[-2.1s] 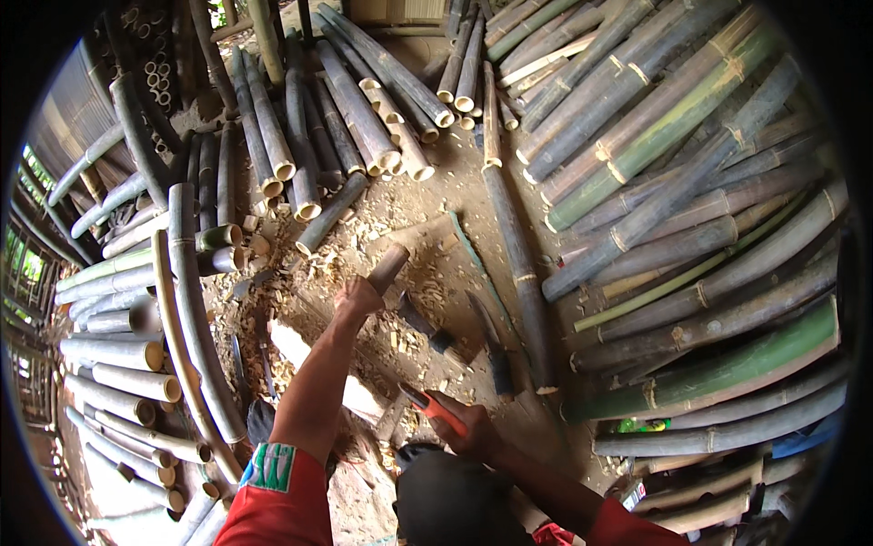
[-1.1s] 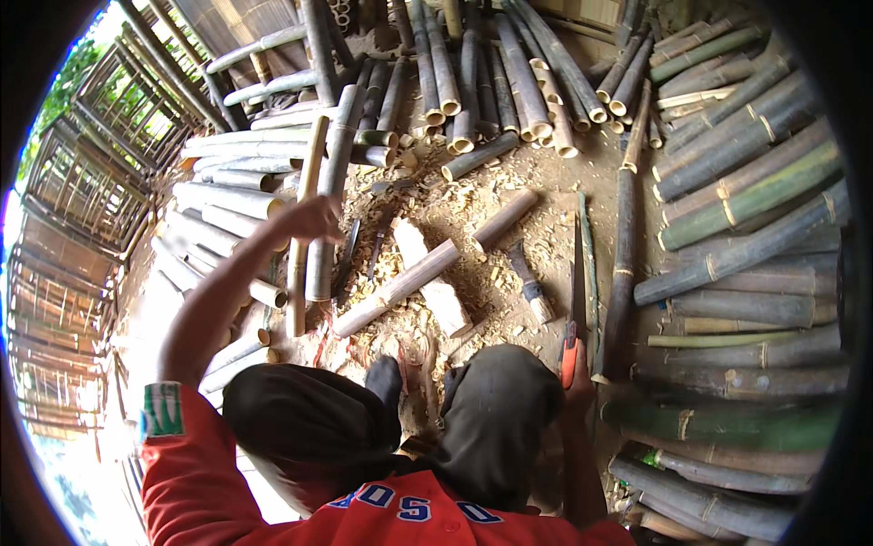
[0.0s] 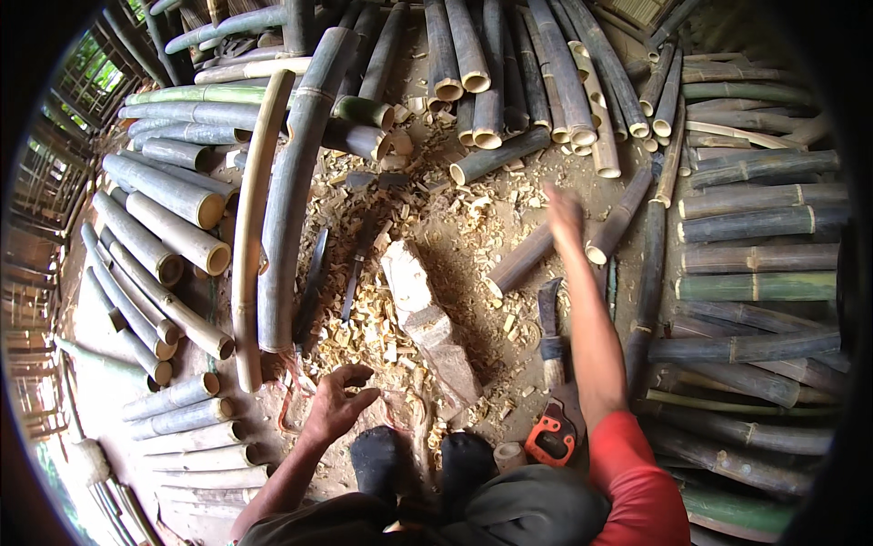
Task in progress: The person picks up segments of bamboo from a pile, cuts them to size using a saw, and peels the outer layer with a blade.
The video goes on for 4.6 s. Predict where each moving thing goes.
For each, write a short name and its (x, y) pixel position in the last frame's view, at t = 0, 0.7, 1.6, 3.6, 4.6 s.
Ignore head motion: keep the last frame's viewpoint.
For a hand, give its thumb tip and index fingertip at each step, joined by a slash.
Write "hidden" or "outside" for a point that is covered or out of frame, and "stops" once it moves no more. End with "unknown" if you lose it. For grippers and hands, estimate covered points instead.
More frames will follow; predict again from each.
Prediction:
hand saw with orange handle: (567, 396) (567, 396) (567, 396) (536, 373) (520, 397)
short brown bamboo segment: (527, 257) (527, 257) (553, 296) (400, 305) (328, 288)
dark blue-grey bamboo segment: (501, 156) (465, 234) (405, 339) stops
left hand: (378, 392)/(370, 373) (378, 309)/(385, 290) (410, 366)/(415, 316) (422, 329)/(398, 292) (365, 316)/(348, 265)
right hand: (546, 184)/(559, 202) (468, 292)/(455, 287) (571, 342)/(565, 320) (557, 497)/(575, 472) (562, 498)/(571, 455)

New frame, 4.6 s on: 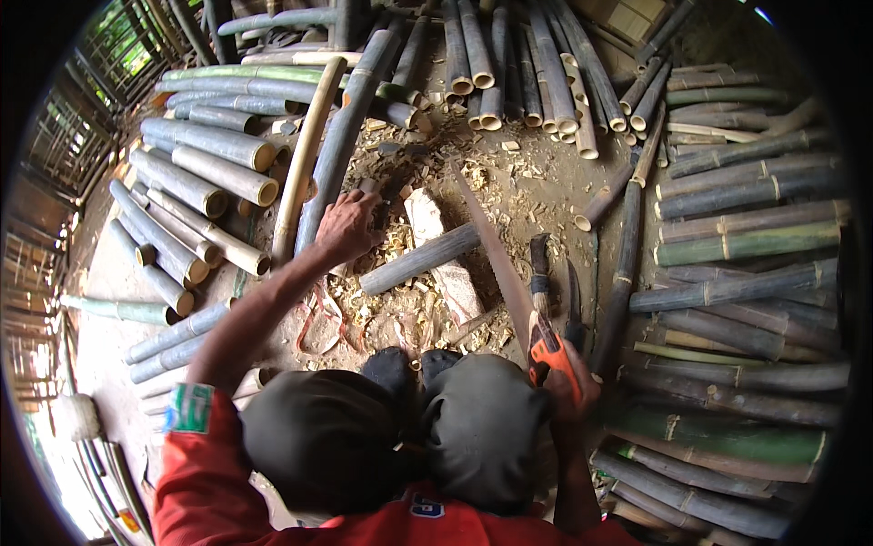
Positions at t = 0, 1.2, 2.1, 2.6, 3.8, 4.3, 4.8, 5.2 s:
hand saw with orange handle: (513, 289) (496, 297) (504, 309) (500, 311) (498, 304) (506, 324) (486, 286) (511, 329)
dark blue-grey bamboo segment: (420, 259) (434, 249) (437, 250) (434, 248) (430, 249) (433, 246) (450, 246) (434, 249)
left hand: (386, 240)/(377, 199) (459, 233)/(443, 237) (461, 243)/(450, 232) (461, 244)/(450, 231) (459, 243)/(447, 231) (455, 243)/(444, 230) (468, 207)/(457, 193) (471, 234)/(462, 223)
right hand: (559, 372)/(561, 340) (520, 357)/(531, 328) (528, 368)/(531, 341) (516, 364)/(525, 332) (517, 350)/(524, 327) (521, 372)/(531, 344) (481, 308)/(496, 280) (514, 384)/(524, 351)

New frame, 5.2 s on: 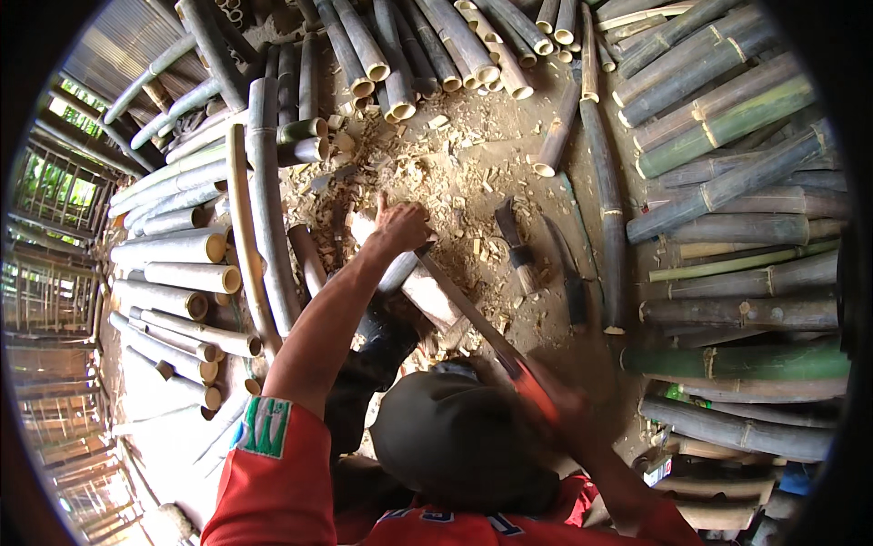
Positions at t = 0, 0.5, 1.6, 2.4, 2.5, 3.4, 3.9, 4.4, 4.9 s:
hand saw with orange handle: (488, 334) (494, 337) (494, 338) (629, 304) (645, 264) (619, 192) stops
pale wooden block: (413, 278) (413, 278) (413, 278) (413, 278) (413, 278) (413, 278) (413, 278) (413, 278) (406, 250)
left hand: (434, 232)/(423, 224) (438, 238)/(429, 227) (453, 243)/(443, 218) (176, 208)/(152, 172) (183, 287)/(152, 262) (317, 432)/(301, 421) (400, 328)/(406, 301) (365, 382)/(368, 377) (283, 396)/(275, 387)
right hand: (513, 387)/(513, 349) (520, 404)/(523, 362) (540, 420)/(544, 381) (620, 335)/(637, 304) (630, 300)/(651, 268) (572, 364)/(583, 331) (497, 306)/(503, 278) (432, 307)/(454, 256) (428, 300)/(449, 249)

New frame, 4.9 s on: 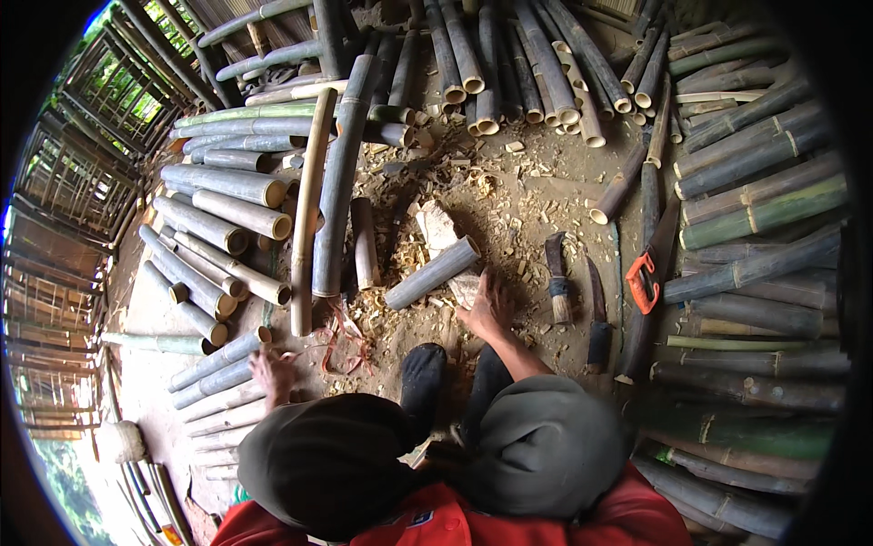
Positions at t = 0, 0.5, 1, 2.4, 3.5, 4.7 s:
dark blue-grey bamboo segment: (432, 273) (427, 252) (417, 229) (411, 231) (407, 236) (394, 311)
pale wooden block: (450, 253) (463, 267) (431, 322) stops
long knife with black wrapped handle: (599, 317) (599, 317) (599, 317) (789, 430) (472, 319) (449, 326)
left hand: (287, 359)/(282, 347) (428, 277)/(413, 247) (413, 264)/(406, 224) (386, 398)/(367, 370) (398, 264)/(382, 242) (368, 291)/(360, 289)
right hand: (455, 306)/(488, 265) (471, 321)/(506, 282) (476, 322)/(476, 284) (737, 508)/(763, 441) (473, 353)/(477, 348) (454, 346)/(468, 335)

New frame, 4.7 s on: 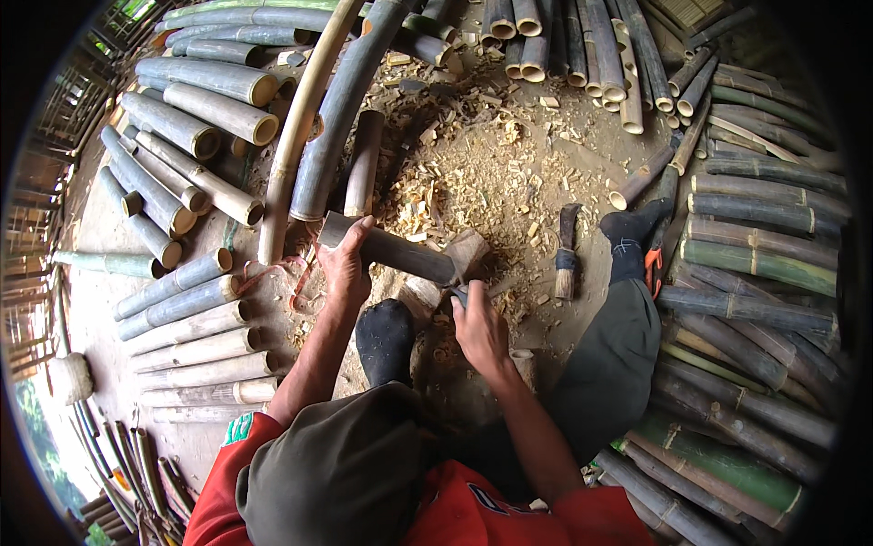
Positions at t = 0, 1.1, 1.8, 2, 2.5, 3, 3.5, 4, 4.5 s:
long knife with black wrapped handle: (453, 278) (467, 263) (454, 259) (459, 261) (456, 257) (464, 259) (462, 281) (462, 264) (451, 259)
left hand: (364, 221)/(352, 216) (375, 246)/(366, 226) (367, 244)/(355, 229) (377, 247)/(367, 225) (363, 244)/(354, 228) (371, 256)/(358, 236) (370, 242)/(359, 232) (370, 247)/(361, 234) (374, 249)/(361, 231)

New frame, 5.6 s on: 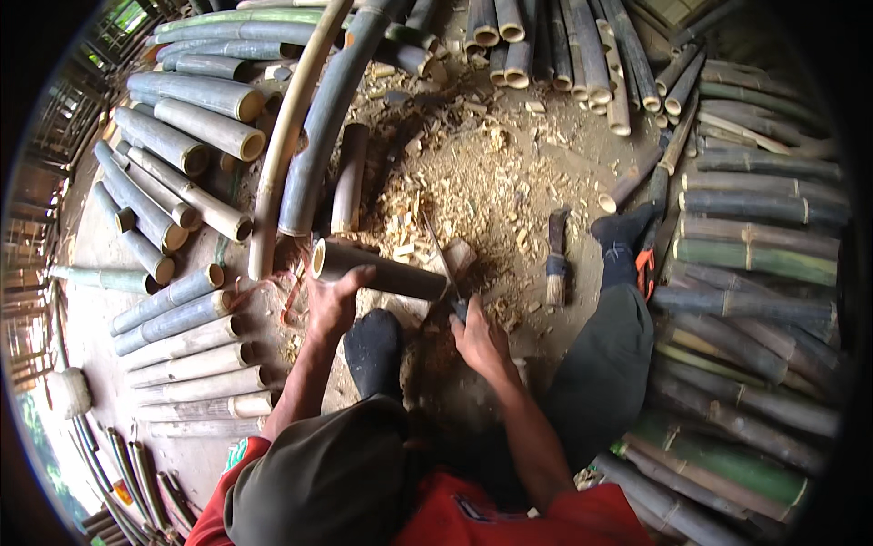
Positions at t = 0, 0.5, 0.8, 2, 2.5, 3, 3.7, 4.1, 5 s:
long knife with black wrapped handle: (447, 273) (449, 266) (445, 271) (468, 295) (454, 279) (442, 277) (450, 277) (450, 283) (449, 269)
left hand: (370, 272)/(354, 245) (351, 283)/(339, 256) (378, 294)/(364, 259) (352, 292)/(334, 259) (332, 234)/(332, 229) (338, 241)/(331, 234) (354, 257)/(343, 239) (344, 263)/(335, 237) (350, 277)/(340, 244)
right hand: (452, 305)/(473, 292) (447, 311)/(469, 297) (448, 317)/(467, 306) (467, 327)/(456, 318) (453, 320)/(470, 303) (446, 310)/(461, 302) (450, 316)/(468, 309) (453, 322)/(469, 310) (449, 313)/(468, 301)

